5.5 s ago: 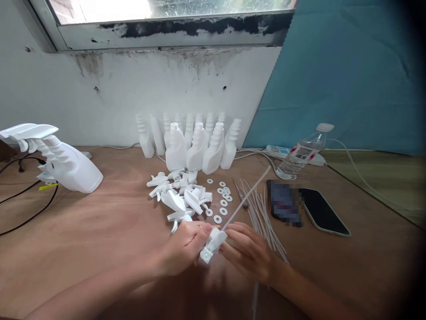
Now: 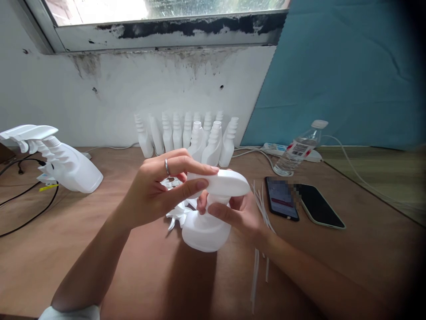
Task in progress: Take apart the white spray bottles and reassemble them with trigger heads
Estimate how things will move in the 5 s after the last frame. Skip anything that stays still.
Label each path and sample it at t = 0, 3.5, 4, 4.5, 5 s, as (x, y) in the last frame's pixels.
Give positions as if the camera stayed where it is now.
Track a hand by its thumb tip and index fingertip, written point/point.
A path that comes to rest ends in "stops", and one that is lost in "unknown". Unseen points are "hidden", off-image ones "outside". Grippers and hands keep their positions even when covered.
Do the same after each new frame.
white trigger spray head: (224, 184) (51, 136) (47, 134) (54, 136) (54, 136)
white plastic spray bottle body: (206, 229) (87, 175) (85, 172) (93, 174) (93, 174)
left hand: (206, 187)/(218, 175) (52, 148)/(43, 134) (58, 142)/(42, 134) unknown
right hand: (215, 205)/(210, 192) (278, 192)/(289, 182) (277, 185)/(291, 179) (246, 202)/(253, 199) (245, 209)/(255, 203)

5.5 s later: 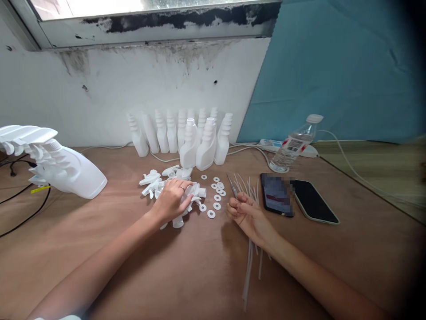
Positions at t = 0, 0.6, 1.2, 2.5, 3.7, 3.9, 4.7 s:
white trigger spray head: (186, 196) (195, 209) (208, 235) (202, 237) (208, 236) stops
small white ring washer: (211, 213) (214, 212) (209, 230) (203, 232) hidden hidden hidden
thin translucent dip tube: hidden hidden hidden hidden (263, 222) (263, 221) (264, 198)
left hand: (192, 196)/(194, 185) (198, 211)/(203, 200) (213, 245)/(204, 228) (206, 245)/(202, 243) (211, 247)/(209, 231) (211, 246)/(210, 232) (214, 247)/(211, 235)
right hand: (236, 207)/(244, 202) (215, 222)/(209, 216) (216, 228)/(212, 227) (212, 241)/(206, 241) (250, 201)/(260, 211) (253, 209)/(266, 217) (233, 215)/(224, 218)

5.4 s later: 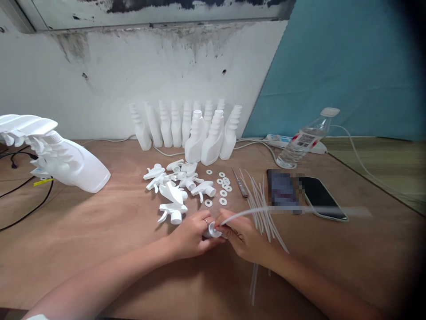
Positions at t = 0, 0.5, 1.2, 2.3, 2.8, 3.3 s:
white trigger spray head: (214, 230) (217, 229) (256, 217) (278, 268) (283, 274) (297, 258)
thin translucent dip tube: (286, 208) (248, 180) (273, 184) (233, 173) (238, 176) (248, 186)
white plastic spray bottle body: (194, 140) (194, 140) (194, 140) (173, 136) (181, 140) (193, 153)
left hand: (223, 240)/(213, 236) (225, 242)/(211, 234) (195, 151)/(185, 139) (150, 137)/(158, 126) (159, 139)/(166, 130) (175, 149)/(181, 140)
right hand: (219, 225)/(219, 234) (231, 223)/(229, 218) (257, 215)/(263, 223) (254, 243)/(280, 255) (256, 240)/(287, 258) (257, 227)/(293, 233)

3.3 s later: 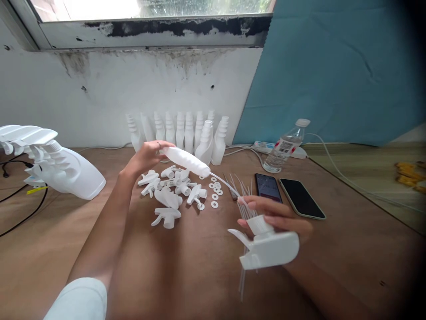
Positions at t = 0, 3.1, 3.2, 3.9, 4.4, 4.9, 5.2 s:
white trigger spray head: (268, 246) hidden hidden (252, 126) (212, 160) (201, 162) (200, 163)
white plastic spray bottle body: (184, 160) (203, 186) (207, 185) (216, 186) (195, 208) (189, 208) (190, 209)
left hand: (169, 156)/(174, 148) (180, 189)/(186, 184) (184, 189)/(189, 184) (197, 194)/(195, 187) (198, 190)/(208, 168) (200, 164)/(202, 154) (199, 164)/(200, 155)

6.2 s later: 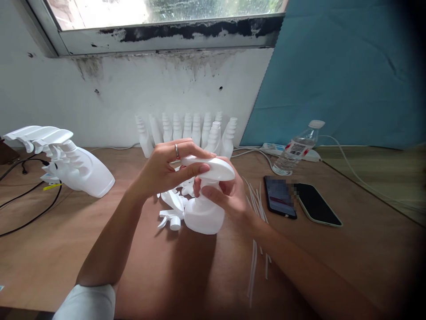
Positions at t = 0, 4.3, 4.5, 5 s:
white trigger spray head: (213, 170) (69, 139) stops
white plastic spray bottle body: (204, 213) (101, 177) stops

